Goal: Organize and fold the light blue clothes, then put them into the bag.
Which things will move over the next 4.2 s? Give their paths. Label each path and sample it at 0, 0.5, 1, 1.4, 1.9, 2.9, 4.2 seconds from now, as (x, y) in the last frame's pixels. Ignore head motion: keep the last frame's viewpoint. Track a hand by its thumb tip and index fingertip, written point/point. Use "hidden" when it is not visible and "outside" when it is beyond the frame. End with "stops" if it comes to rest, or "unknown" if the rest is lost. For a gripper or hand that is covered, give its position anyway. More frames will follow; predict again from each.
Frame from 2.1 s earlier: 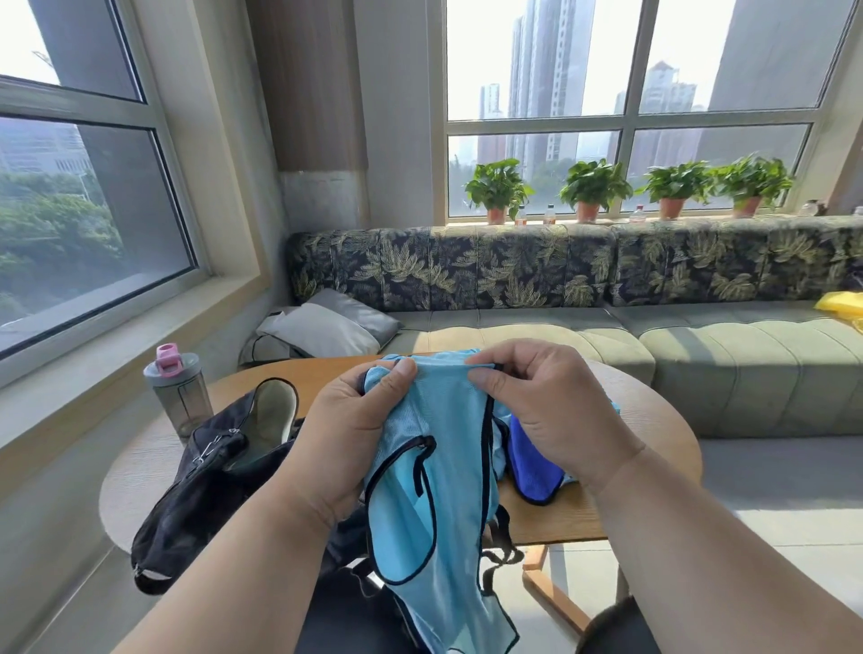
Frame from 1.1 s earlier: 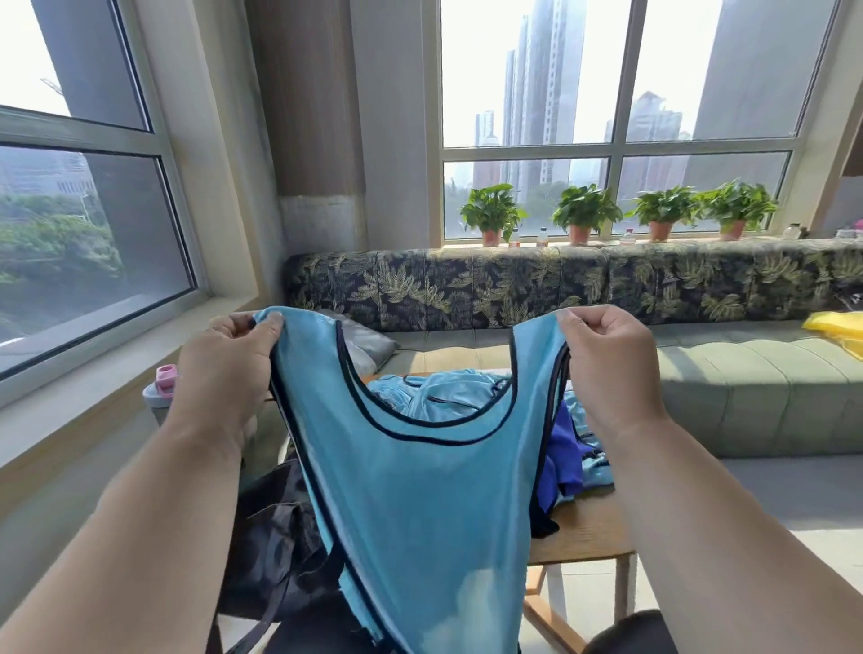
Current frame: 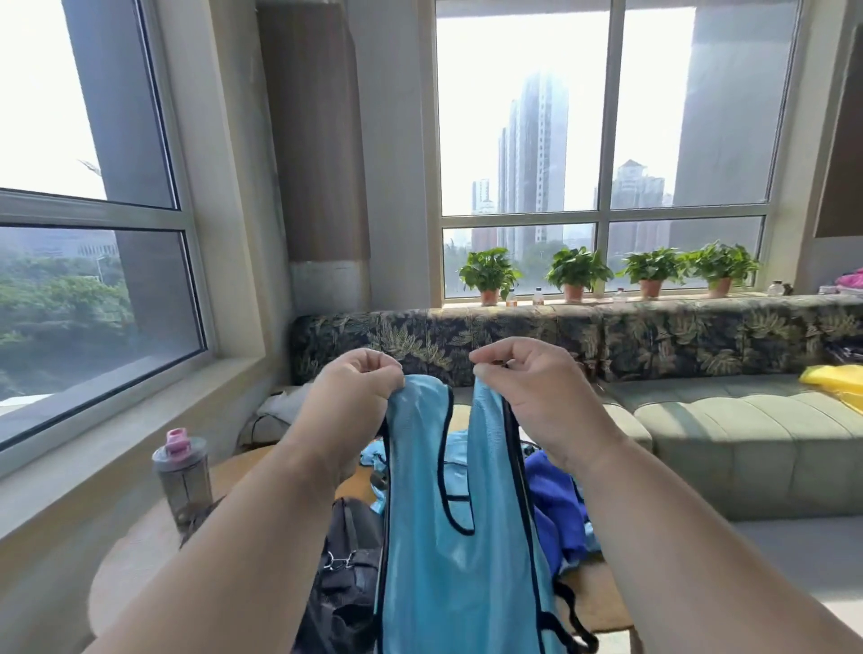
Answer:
light blue vest with black trim: (458, 560) (451, 572) (445, 584) (436, 573) (442, 580) (484, 592) (456, 592)
left hand: (396, 383)/(400, 378) (440, 389)/(437, 387) (422, 439)/(426, 403) (406, 439)/(416, 409) (403, 447)/(414, 434) (418, 499)/(419, 490) (391, 449)/(424, 448)
right hand: (477, 365)/(471, 361) (456, 388)/(446, 382) (489, 403)/(450, 392) (454, 464)/(441, 483) (421, 498)/(429, 463) (463, 451)/(458, 456) (460, 448)/(459, 473)

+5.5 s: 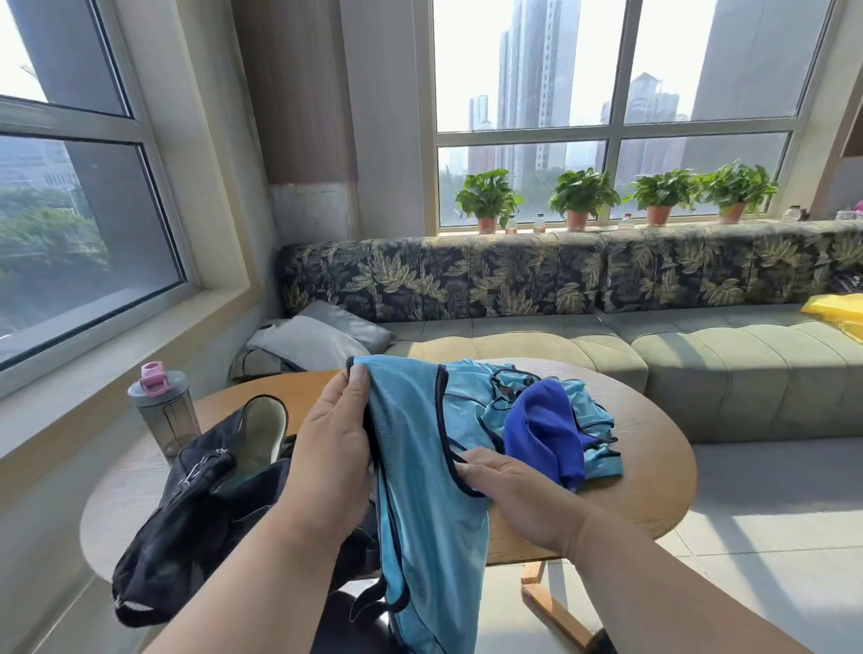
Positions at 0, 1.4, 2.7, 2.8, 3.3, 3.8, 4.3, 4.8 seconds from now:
light blue vest with black trim: (429, 512) (420, 502) (429, 500) (420, 495) (441, 510) (479, 506) (497, 496) (470, 507)
left hand: (364, 371)/(395, 370) (274, 358)/(303, 364) (390, 411)/(395, 385) (374, 412)/(384, 390) (360, 399)/(376, 366) (349, 423)/(415, 448) (434, 454)/(484, 506) (403, 445)/(423, 452)
right hand: (449, 465)/(438, 490) (453, 464)/(463, 459) (454, 477)/(422, 478) (442, 492)/(419, 477) (464, 482)/(433, 472) (509, 417)/(505, 437) (530, 408)/(493, 396) (527, 424)/(497, 424)

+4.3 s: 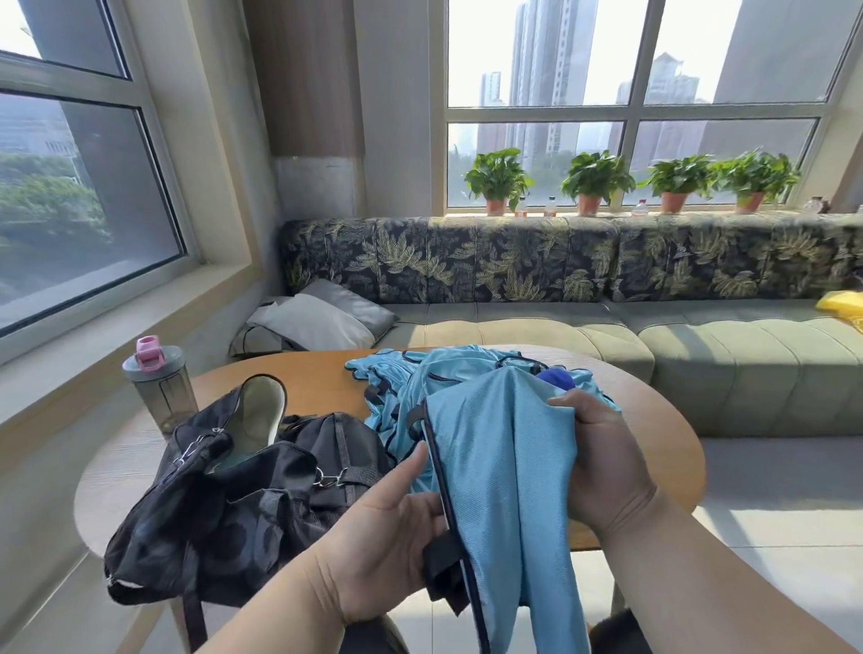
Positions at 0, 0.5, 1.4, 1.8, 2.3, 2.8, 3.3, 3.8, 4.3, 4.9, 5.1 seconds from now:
light blue vest with black trim: (506, 492) (476, 502) (437, 495) (459, 492) (469, 492) (474, 502) (474, 474) (463, 316) (480, 503) (493, 507) (488, 458)
left hand: (440, 446)/(491, 501) (407, 434)/(427, 441) (374, 415)/(381, 399) (388, 419)/(378, 380) (388, 433)/(369, 438) (429, 413)/(402, 418) (422, 408)/(400, 408) (402, 268)/(383, 266) (426, 564)/(409, 553) (415, 486)/(398, 489) (419, 384)/(400, 384)
right hand: (545, 400)/(506, 386) (541, 418)/(511, 417) (493, 453)/(489, 454) (532, 366)/(516, 390) (543, 352)/(520, 385) (555, 382)/(527, 400) (530, 384)/(524, 394) (536, 233)/(532, 256) (552, 478)/(554, 506) (557, 432)/(547, 458) (557, 350)/(546, 370)

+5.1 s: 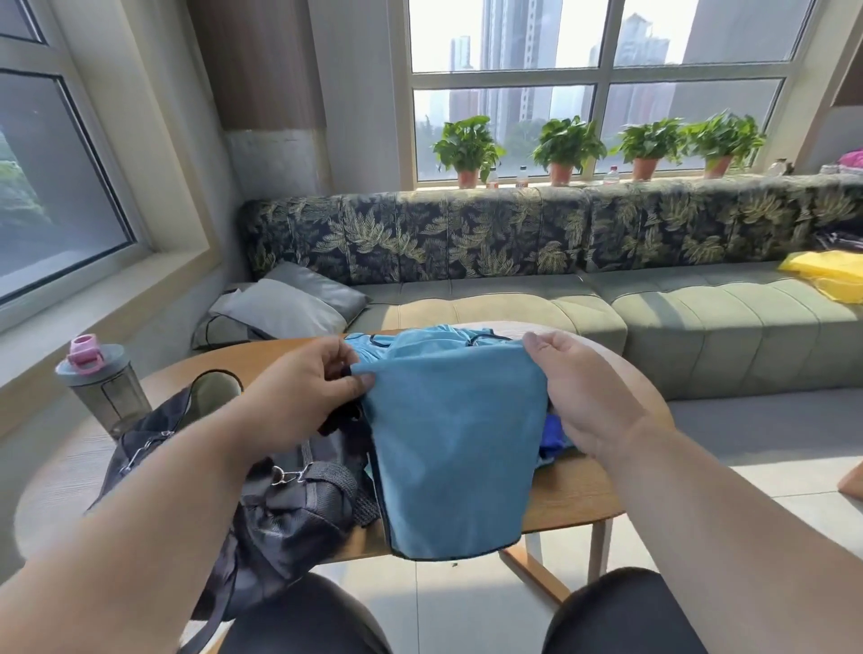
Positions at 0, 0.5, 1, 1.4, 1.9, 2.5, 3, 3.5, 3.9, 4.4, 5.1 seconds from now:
light blue vest with black trim: (452, 452) (448, 381) (463, 518) (461, 488) (455, 489) (451, 488) (458, 469) (479, 471) (434, 454) (456, 525) (457, 503)
left hand: (374, 377)/(354, 378) (367, 377)/(357, 372) (382, 507)/(378, 511) (393, 446)/(386, 441) (400, 437)/(390, 430) (415, 528)/(413, 517) (433, 482)/(426, 442) (447, 443)/(458, 430) (404, 466)/(418, 460) (430, 536)/(431, 516) (442, 478)/(408, 471)
right hand: (521, 333)/(511, 354) (537, 328)/(530, 348) (537, 458)/(530, 482) (516, 416)/(512, 439) (491, 455)/(503, 442) (486, 500)/(503, 512) (497, 467)/(477, 452) (504, 418)/(506, 410) (484, 461)/(487, 449) (473, 524)/(490, 513) (468, 477)/(482, 475)

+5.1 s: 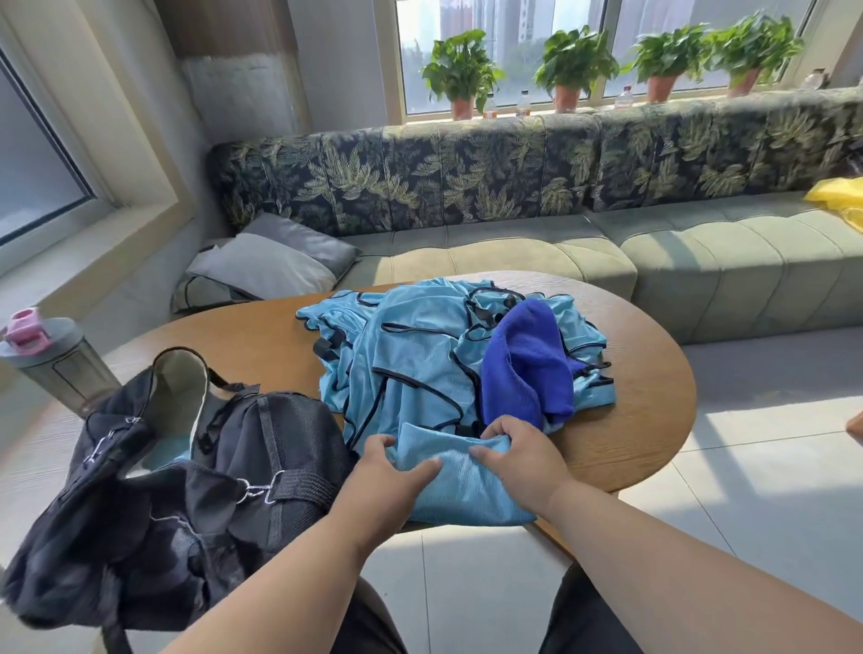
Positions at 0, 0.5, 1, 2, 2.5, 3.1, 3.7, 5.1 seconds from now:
light blue vest with black trim: (458, 479) (451, 490) (443, 485) (346, 441) (232, 510) (210, 503) (234, 411) (189, 489)
black duffel bag: (182, 499) (182, 499) (182, 499) (182, 499) (182, 499) (182, 499) (251, 500) (253, 559)
left hand: (440, 455)/(402, 445) (423, 445)/(407, 458) (393, 443)/(397, 454) (272, 433)/(277, 416) (183, 471)/(163, 377) (172, 454)/(185, 423) (115, 485)/(175, 455) (37, 528)/(53, 454)
right hand: (470, 449)/(485, 446) (465, 459)/(483, 448) (468, 464)/(486, 435) (389, 426)/(379, 417) (282, 433)/(245, 410) (221, 425)/(208, 417) (226, 344)/(201, 352) (143, 447)/(140, 477)

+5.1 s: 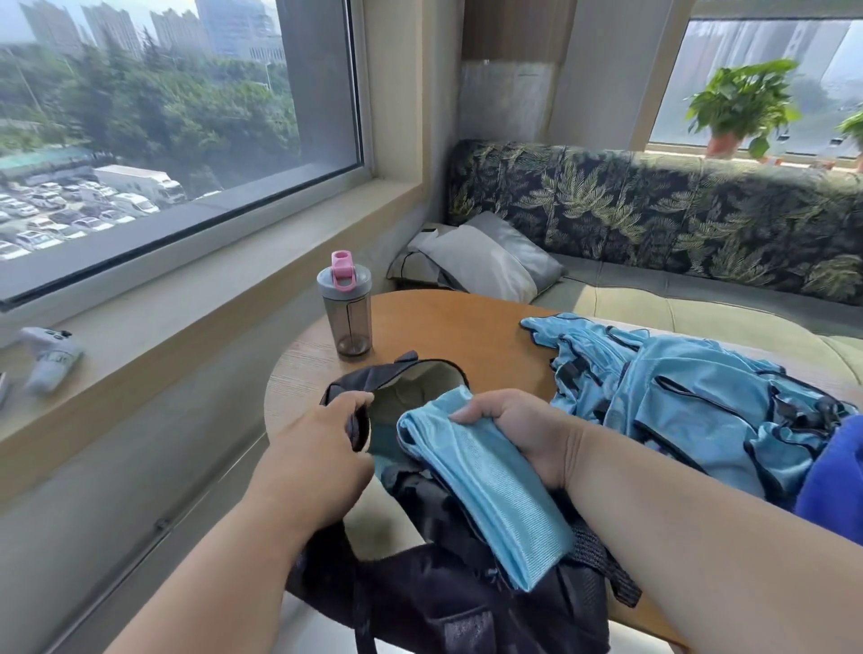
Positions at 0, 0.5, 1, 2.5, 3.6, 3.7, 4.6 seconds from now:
light blue vest with black trim: (485, 485) (516, 520) (506, 528) (415, 487) (422, 420) (422, 419) (420, 429)
black duffel bag: (431, 546) (434, 539) (436, 526) (435, 525) (439, 524) (439, 523) (454, 528)
left hand: (356, 457)/(373, 393) (356, 409)/(363, 385) (379, 375)/(394, 353) (339, 391)/(330, 367) (344, 384)/(338, 392) (344, 386)/(335, 394) (357, 398)/(352, 397)
right hand: (456, 425)/(441, 450) (478, 458)/(470, 475) (467, 462)/(458, 472) (376, 446)/(379, 424) (368, 497)/(345, 435) (377, 490)/(352, 437) (409, 493)/(394, 430)

